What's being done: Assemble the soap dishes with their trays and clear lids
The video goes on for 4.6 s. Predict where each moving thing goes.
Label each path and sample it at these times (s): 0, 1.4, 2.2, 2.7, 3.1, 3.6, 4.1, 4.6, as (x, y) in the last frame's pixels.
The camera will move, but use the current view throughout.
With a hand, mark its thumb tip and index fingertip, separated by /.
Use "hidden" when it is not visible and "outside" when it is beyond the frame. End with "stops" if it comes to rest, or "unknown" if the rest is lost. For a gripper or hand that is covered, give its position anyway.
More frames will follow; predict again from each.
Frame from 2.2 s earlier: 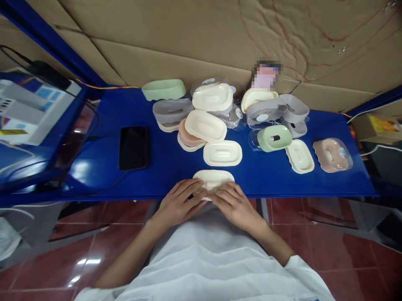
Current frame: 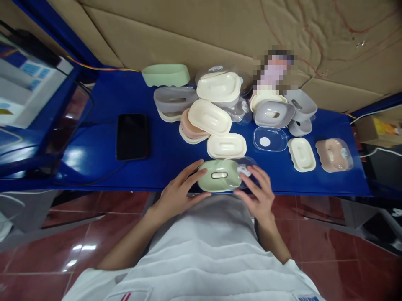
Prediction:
green slotted soap dish: (219, 176) (236, 176) (330, 158) (336, 159) stops
clear lid with sticker: (242, 171) (240, 175) (332, 157) (338, 157) stops
cream oval tray: (210, 117) (210, 117) (210, 117) (210, 117) (210, 117) (210, 117) (219, 122) (214, 176)
pink slotted soap dish: (193, 125) (193, 125) (193, 125) (193, 125) (193, 125) (193, 125) (191, 130) (210, 151)
left hand: (209, 192)/(207, 169) (206, 195)/(206, 167) (206, 187)/(210, 179) (206, 184)/(210, 177) (203, 174)/(212, 161) (198, 154)/(200, 134) (189, 146)/(193, 138) (192, 171)/(199, 164)
right hand: (237, 189)/(243, 174) (238, 194)/(252, 171) (318, 162)/(345, 161) (296, 158)/(305, 147) (234, 166)/(230, 151) (221, 163)/(215, 151) (228, 148)/(226, 140) (226, 194)/(226, 183)

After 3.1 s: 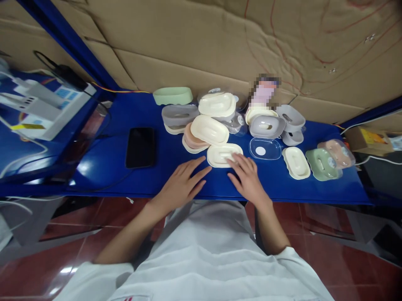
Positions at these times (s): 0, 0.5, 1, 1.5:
cream oval tray: (210, 130) (210, 130) (218, 134) (213, 183)
pink slotted soap dish: (196, 137) (196, 137) (193, 141) (210, 159)
left hand: (203, 181)/(211, 169) (199, 162)/(201, 145) (191, 155)/(194, 148) (193, 178)/(200, 171)
right hand: (233, 174)/(228, 160) (220, 171)/(215, 160) (226, 157)/(224, 150) (226, 201)/(224, 189)

